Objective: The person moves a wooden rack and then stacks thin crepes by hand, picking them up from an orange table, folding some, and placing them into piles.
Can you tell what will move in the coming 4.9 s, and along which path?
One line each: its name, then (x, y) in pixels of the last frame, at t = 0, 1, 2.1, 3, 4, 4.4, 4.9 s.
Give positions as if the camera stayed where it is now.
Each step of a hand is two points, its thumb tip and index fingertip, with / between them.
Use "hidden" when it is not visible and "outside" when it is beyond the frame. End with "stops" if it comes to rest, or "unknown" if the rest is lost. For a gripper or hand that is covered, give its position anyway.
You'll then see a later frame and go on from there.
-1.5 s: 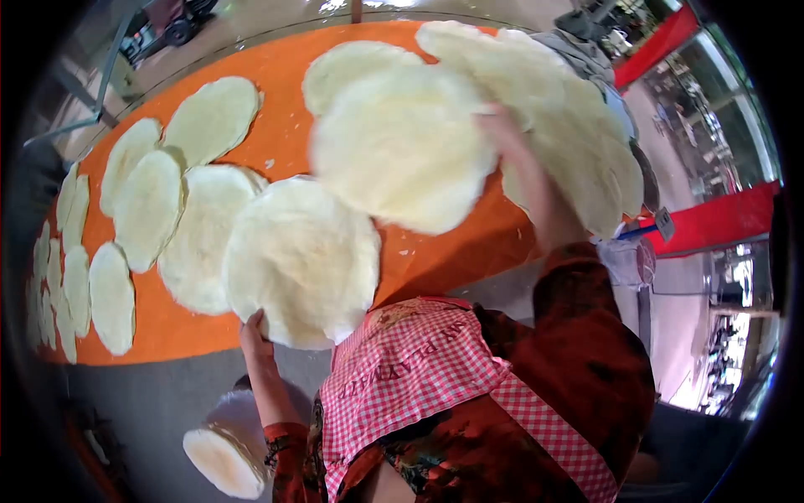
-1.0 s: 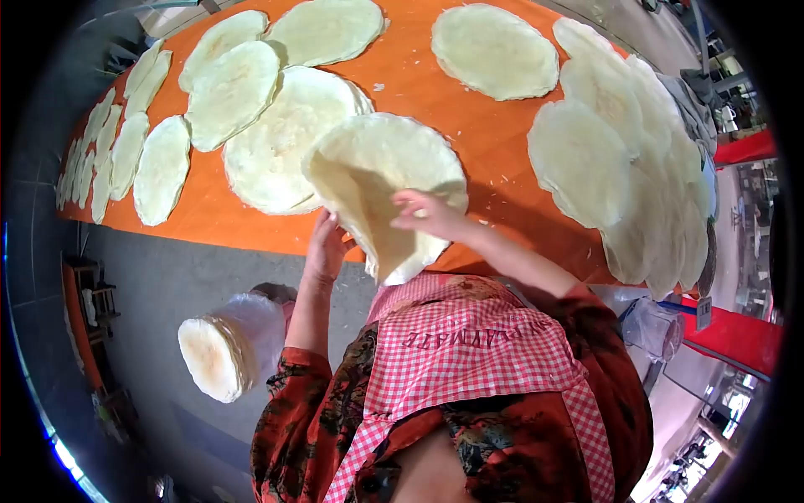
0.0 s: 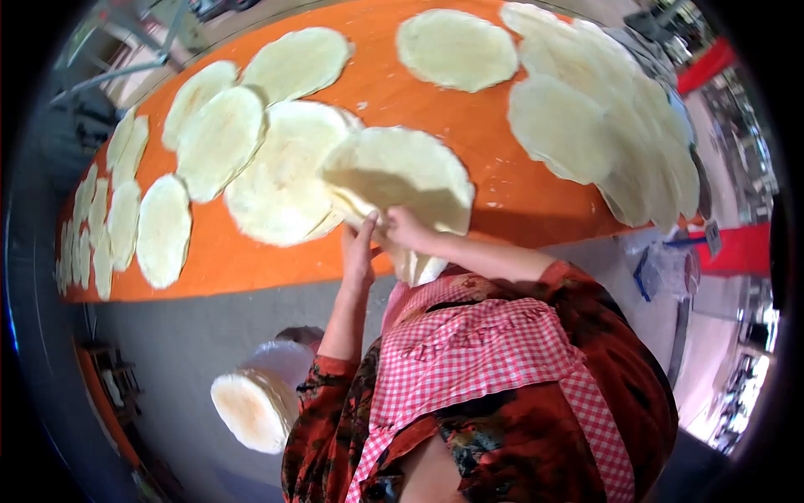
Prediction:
stack of thin crepes: (397, 195) (360, 210) (375, 202) (229, 179) (265, 162) (226, 172) (253, 208)
small stack of pale crepes: (456, 50) (456, 50) (456, 50) (456, 50) (454, 41) outside (252, 202)
pale round crepe: (397, 189) (560, 183) (550, 171) stops
pale round crepe: hidden hidden (365, 193) (426, 7) (477, 13) stops
left hand: (376, 219)/(366, 215) (302, 244)/(304, 236) (335, 212)/(334, 208) (206, 208)/(208, 207) (216, 168)/(219, 170) (178, 154)/(180, 154) (216, 253)/(228, 241)
right hand: (379, 231)/(378, 227) (604, 188)/(606, 182) (356, 211)/(357, 209) outside (498, 43)/(502, 39) outside (225, 253)/(212, 240)

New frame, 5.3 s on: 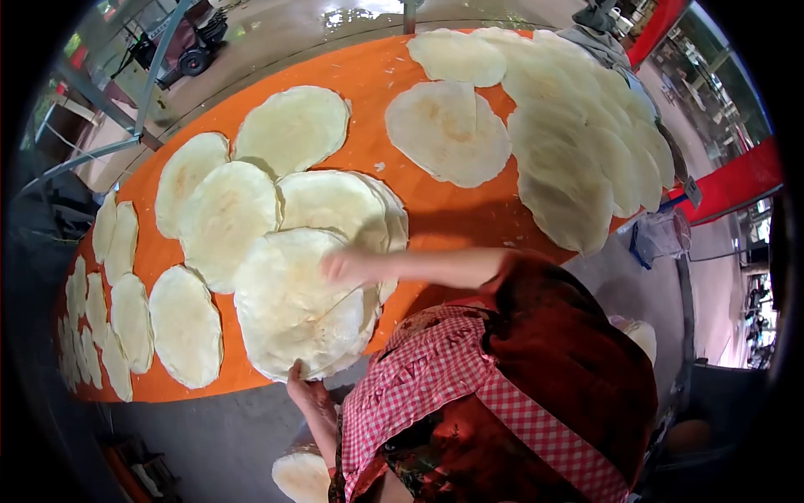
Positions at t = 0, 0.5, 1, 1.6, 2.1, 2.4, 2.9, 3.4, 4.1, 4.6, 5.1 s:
stack of thin crepes: (301, 304) (258, 258) (319, 246) (320, 261) stops
small stack of pale crepes: (301, 304) (263, 255) (324, 242) (329, 253) hidden hidden hidden hidden hidden hidden hidden
browned thin crepe: (447, 133) (445, 132) (440, 131) (502, 81) (492, 188) (483, 198) (460, 97) (478, 108) stops
left hand: (294, 362)/(293, 354) (214, 269)/(208, 258) (296, 302)/(290, 292) (298, 321)/(276, 324) (403, 213)/(361, 170) (392, 216)/(390, 211) (297, 246)/(296, 246) (302, 335)/(301, 339) (291, 339)/(301, 329) (277, 318)/(292, 301) (290, 315)/(290, 306)
right hand: (344, 274)/(342, 272) (499, 148)/(506, 151) (494, 136)/(503, 133) (515, 66)/(515, 64) (527, 149)/(530, 141) (525, 135)/(522, 129) (518, 60)/(519, 59) (377, 293)/(362, 279) (310, 273)/(297, 262) (297, 314)/(298, 303) (299, 316)/(297, 303)

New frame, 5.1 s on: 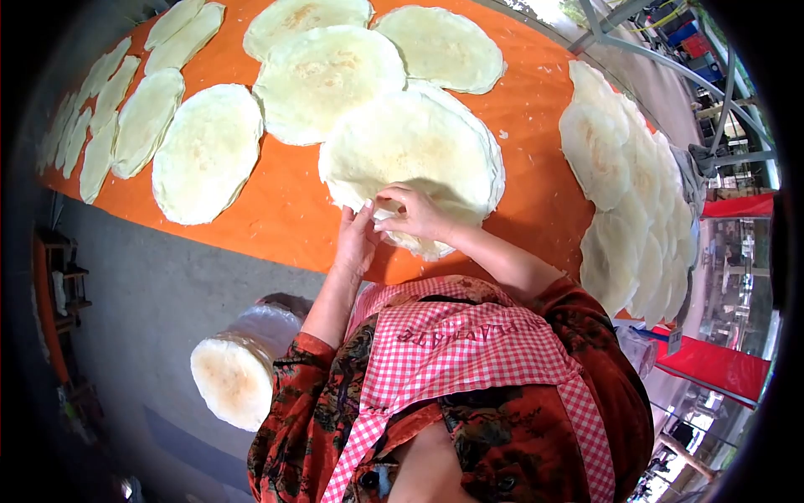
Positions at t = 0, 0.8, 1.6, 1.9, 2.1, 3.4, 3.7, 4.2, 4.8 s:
stack of thin crepes: (407, 170) (373, 181) (405, 179) (407, 178) (406, 180) (405, 180) (376, 180) (364, 186) (393, 183)
pale round crepe: (407, 167) (496, 122) (589, 193) (589, 193) (589, 193) hidden hidden hidden hidden
pale round crepe: hidden hidden (405, 175) (406, 173) (412, 177) (600, 198) (600, 198) (600, 198) hidden
pale round crepe: hidden hidden hidden hidden hidden (410, 175) (492, 155) (539, 245) (552, 239)
left hand: (368, 204)/(366, 195) (346, 220)/(339, 206) (372, 203)/(372, 190) (369, 209)/(367, 194) (373, 211)/(366, 194) (357, 199)/(363, 196) (328, 193)/(332, 191) (318, 194)/(323, 189) (365, 195)/(365, 187)
right hand: (381, 211)/(381, 197) (538, 130)/(538, 134) (393, 215)/(394, 196) (383, 204)/(382, 198) (388, 195)/(388, 197) (376, 187)/(375, 181) (555, 168)/(552, 162) (587, 270)/(586, 270) (382, 241)/(396, 194)

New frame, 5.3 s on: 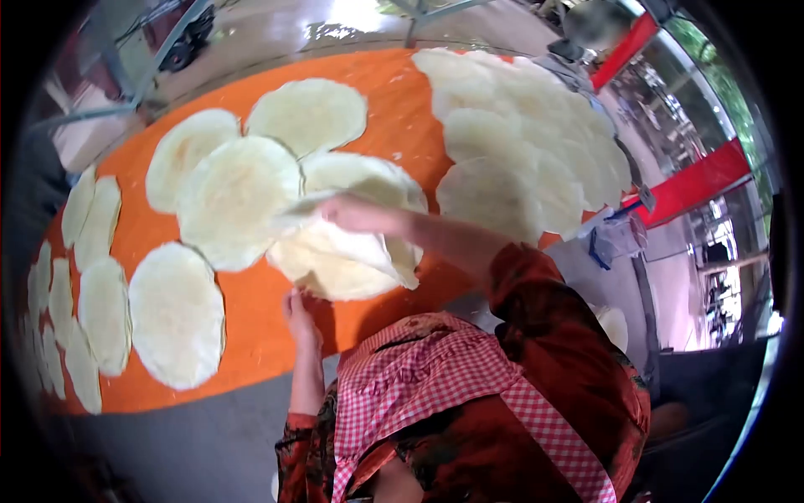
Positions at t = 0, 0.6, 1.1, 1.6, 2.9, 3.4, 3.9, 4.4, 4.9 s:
stack of thin crepes: (342, 249) (343, 221) (342, 220) hidden (319, 234) (316, 226) (307, 229) (304, 249) (321, 245)
pale round crepe: (358, 224) (443, 104) (443, 104) hidden hidden hidden hidden hidden hidden
pale round crepe: hidden (348, 211) (342, 218) (346, 157) (440, 85) hidden hidden hidden hidden
pale round crepe: hidden hidden hidden hidden (331, 159) (394, 57) (382, 70) stops
pale round crepe: hidden hidden hidden hidden hidden hidden (302, 225) (319, 201) (417, 169)
left hand: (293, 290)/(299, 288) (299, 277)/(284, 281) (299, 279)/(288, 280) (271, 270)/(273, 260) (295, 291)/(282, 285) (266, 299)/(280, 281) (280, 273)/(285, 265) (281, 283)/(277, 279) (291, 293)/(288, 287)
right hand: (326, 213)/(323, 213) (463, 141)/(464, 148) (397, 187)/(398, 180) (320, 149)/(294, 136) (339, 109)/(332, 108) (428, 80)/(429, 84) (300, 279)/(289, 251) (329, 185)/(326, 186) (444, 153)/(456, 134)

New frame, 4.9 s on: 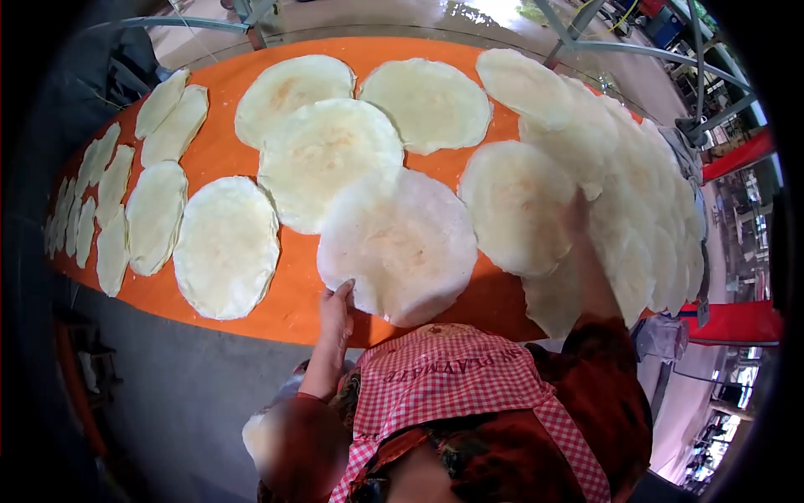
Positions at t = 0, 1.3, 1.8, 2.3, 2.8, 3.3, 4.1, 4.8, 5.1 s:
pale round crepe: (519, 207) (510, 189) (510, 189) hidden hidden hidden hidden hidden hidden
stack of yellowish crepes: (426, 104) (426, 104) (409, 93) (389, 155) (189, 268) (202, 277) (201, 274) (219, 267) (217, 266)
pale round crepe: hidden hidden hidden hidden hidden hidden (212, 270) (214, 264) (309, 199)
left hand: (350, 282)/(349, 275) (342, 244)/(340, 238) (339, 246)/(336, 238) (332, 254)/(330, 249) (192, 271)/(211, 257) (186, 300)/(203, 286) (204, 302)/(209, 290) (209, 293)/(208, 282) (191, 299)/(192, 292)
right hand: (550, 202)/(568, 187) (497, 151)/(491, 157) (438, 120)/(437, 125) (408, 94)/(407, 85) (203, 301)/(200, 290) (218, 299)/(223, 300) (219, 292)/(222, 293) (208, 285)/(206, 279) (353, 169)/(357, 171)

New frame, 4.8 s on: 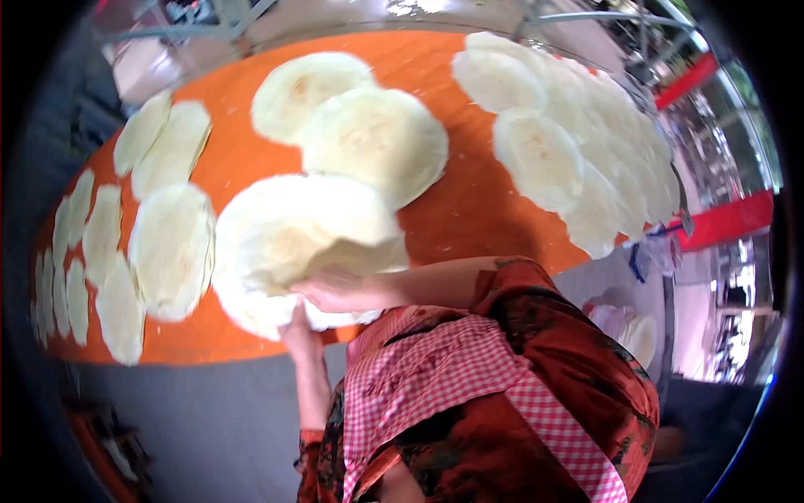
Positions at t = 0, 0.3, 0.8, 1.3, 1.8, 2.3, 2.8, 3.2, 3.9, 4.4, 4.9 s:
stack of yellowish crepes: (324, 258) (283, 276) (285, 285) (303, 267) (360, 146) (505, 97) (499, 108) hidden hidden hidden hidden
pale round crepe: (327, 251) (380, 178) (518, 70) (518, 70) (518, 70) hidden hidden hidden hidden hidden hidden
pale round crepe: hidden hidden (368, 121) (429, 59) stops
stack of lightly browned crepes: (374, 145) (374, 145) (374, 145) (374, 145) (374, 145) (374, 145) (368, 144) (320, 142) (346, 234) (354, 230) (298, 264)
pale round crepe: hidden hidden hidden hidden hidden hidden hidden hidden (336, 239) (352, 230) (489, 199)
left hand: (298, 302)/(286, 292) (257, 326)/(251, 319) (249, 345)/(249, 336) (268, 330)/(266, 319) (281, 225)/(272, 206) (324, 280)/(321, 274) (304, 291)/(304, 286) (258, 275)/(277, 250) (281, 273)/(306, 257) (312, 277)/(309, 266) (251, 303)/(247, 296)
right hand: (306, 288)/(298, 282) (440, 136)/(440, 139) (435, 35)/(433, 36) (441, 107)/(441, 109) (374, 131)/(359, 126) (498, 142)/(503, 140) (415, 122)/(420, 119) (307, 210)/(299, 201) (307, 284)/(309, 267) (324, 264)/(325, 261) (552, 211)/(549, 204)

